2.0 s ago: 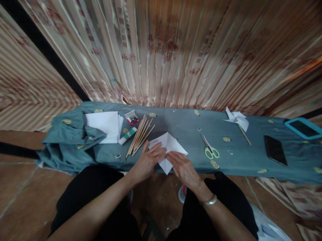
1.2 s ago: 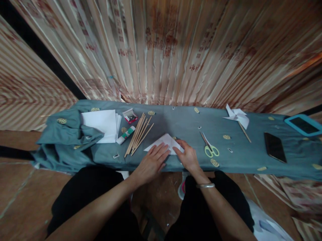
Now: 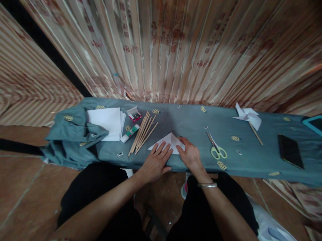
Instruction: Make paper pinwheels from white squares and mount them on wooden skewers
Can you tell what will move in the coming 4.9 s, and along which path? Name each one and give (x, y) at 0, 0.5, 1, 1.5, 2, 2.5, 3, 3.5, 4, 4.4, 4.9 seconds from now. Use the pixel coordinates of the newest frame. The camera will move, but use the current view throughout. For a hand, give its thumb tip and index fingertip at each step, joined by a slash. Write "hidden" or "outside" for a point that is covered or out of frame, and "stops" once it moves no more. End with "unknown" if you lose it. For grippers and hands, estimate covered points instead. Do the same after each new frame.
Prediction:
left hand: (171, 169)/(173, 151) (170, 168)/(173, 151) (168, 166)/(172, 150) (168, 165)/(172, 150) (168, 166)/(172, 150) (163, 167)/(168, 151) (151, 165)/(156, 151) (146, 166)/(149, 155) (158, 155)/(158, 139) (157, 151)/(159, 135) (160, 147)/(163, 135)
right hand: (178, 145)/(178, 138) (178, 145)/(179, 137) (175, 152)/(178, 140) (183, 154)/(187, 142) (194, 158)/(190, 145) (182, 162)/(174, 151) (183, 162)/(174, 151) (187, 158)/(180, 147) (181, 152)/(183, 143) (184, 151)/(183, 147) (184, 152)/(182, 152)

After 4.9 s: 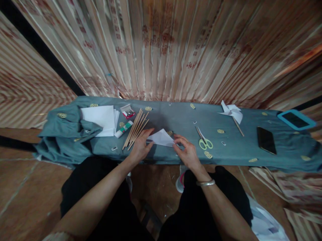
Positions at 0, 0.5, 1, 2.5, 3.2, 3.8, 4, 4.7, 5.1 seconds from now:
creased white paper square: (162, 139) (163, 137) (166, 136) (168, 135) (172, 136) (169, 123) (170, 124) (154, 114) (155, 113)
green-handled scissors: (203, 139) (203, 139) (203, 139) (203, 139) (200, 138) (192, 128) (188, 127) (175, 138) (165, 148)
left hand: (153, 141)/(155, 129) (162, 143)/(159, 127) (158, 143)/(156, 125) (162, 148)/(163, 143) (161, 136)/(158, 128) (154, 123)/(152, 120) (158, 123)/(155, 120) (158, 124)/(153, 119) (159, 123)/(153, 116)
right hand: (174, 144)/(172, 144) (171, 146)/(169, 143) (178, 140)/(174, 139) (186, 141)/(186, 135) (201, 144)/(202, 141) (184, 133)/(188, 124) (178, 131)/(183, 126) (171, 139)/(168, 137) (161, 152)/(158, 150)

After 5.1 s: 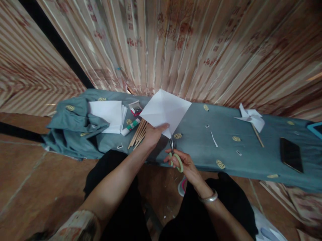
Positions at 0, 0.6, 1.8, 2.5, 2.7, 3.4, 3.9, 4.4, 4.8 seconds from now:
creased white paper square: (166, 112) (167, 114) (167, 114) (167, 114) (169, 115) (172, 117) (173, 118) (174, 120) (176, 121)
green-handled scissors: (174, 153) (174, 150) (173, 150) (174, 149) (175, 149) (176, 149) (177, 148) stops
left hand: (170, 124)/(163, 116) (172, 127)/(166, 120) (172, 126)/(167, 122) (168, 126)/(165, 123) (170, 128)/(167, 125) (171, 130)/(169, 128) (172, 131)/(169, 131) (173, 133)/(171, 134) (173, 134)/(171, 136)
right hand: (170, 157)/(165, 153) (172, 153)/(165, 151) (169, 154)/(164, 151) (170, 155)/(165, 152) (171, 154)/(166, 151) (171, 153)/(167, 151) stops

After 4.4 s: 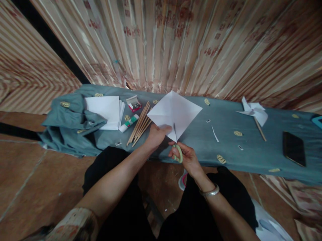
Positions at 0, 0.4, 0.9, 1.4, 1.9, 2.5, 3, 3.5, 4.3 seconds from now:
creased white paper square: (174, 114) (175, 116) (176, 116) (177, 118) (177, 118) (171, 114) (173, 115) (186, 127) (173, 117)
green-handled scissors: (177, 144) (178, 144) (178, 144) (179, 144) (179, 144) (177, 144) (209, 131) (210, 131) (190, 132)
left hand: (172, 129)/(170, 129) (173, 130)/(171, 131) (173, 130)/(171, 132) (174, 132)/(173, 135) (174, 132)/(173, 135) (171, 126)/(168, 124) (167, 130)/(167, 126) (173, 128)/(173, 128) (160, 115)/(163, 113)
right hand: (172, 148)/(168, 146) (172, 147)/(169, 146) (172, 147)/(169, 146) (173, 146)/(170, 147) (173, 146)/(170, 147) (174, 147)/(170, 148) (209, 131)/(199, 131) (198, 133)/(201, 129) (184, 132)/(182, 133)

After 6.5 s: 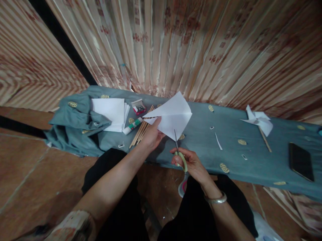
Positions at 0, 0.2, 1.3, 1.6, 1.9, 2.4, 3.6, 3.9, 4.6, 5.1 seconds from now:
creased white paper square: (173, 116) (172, 116) (175, 118) (175, 118) (177, 120) (178, 121) (180, 123) (179, 123) (168, 115) (179, 139)
green-handled scissors: (178, 151) (178, 151) (179, 150) (179, 149) (181, 149) (181, 148) (182, 148) (182, 148) (190, 156) (211, 141)
left hand: (161, 117)/(164, 115) (162, 117)/(163, 113) (164, 120)/(167, 117) (164, 120)/(166, 117) (166, 122)/(169, 119) (167, 123)/(170, 121) (169, 125)/(172, 123) (169, 125)/(172, 123) (158, 118)/(160, 114) (171, 134)/(174, 133)
right hand: (172, 158)/(170, 154) (172, 157)/(170, 154) (172, 156)/(172, 153) (172, 155)/(172, 153) (173, 154)/(172, 152) (173, 154)/(172, 151) (173, 153)/(175, 153) (173, 152)/(175, 152) (184, 162)/(183, 160) (197, 147)/(200, 139)

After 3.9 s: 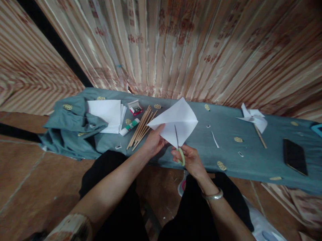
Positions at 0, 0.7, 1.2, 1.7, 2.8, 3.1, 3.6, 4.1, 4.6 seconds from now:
creased white paper square: (176, 123) (164, 115) (176, 139) (184, 130) (174, 107) (167, 98) (171, 102) stops
green-handled scissors: (179, 147) (187, 155) (207, 139) (205, 136) (192, 129) (174, 143) stops
left hand: (166, 125)/(168, 123) (154, 119)/(156, 115) (167, 134)/(170, 133) (171, 128)/(176, 128) (176, 116)/(171, 115) (168, 110)/(164, 107) (172, 113)/(167, 110) stops
right hand: (170, 152)/(172, 152) (181, 161)/(180, 159) (193, 146)/(197, 138) (190, 139)/(195, 136) (185, 127)/(182, 129) (168, 144)/(165, 142) stops

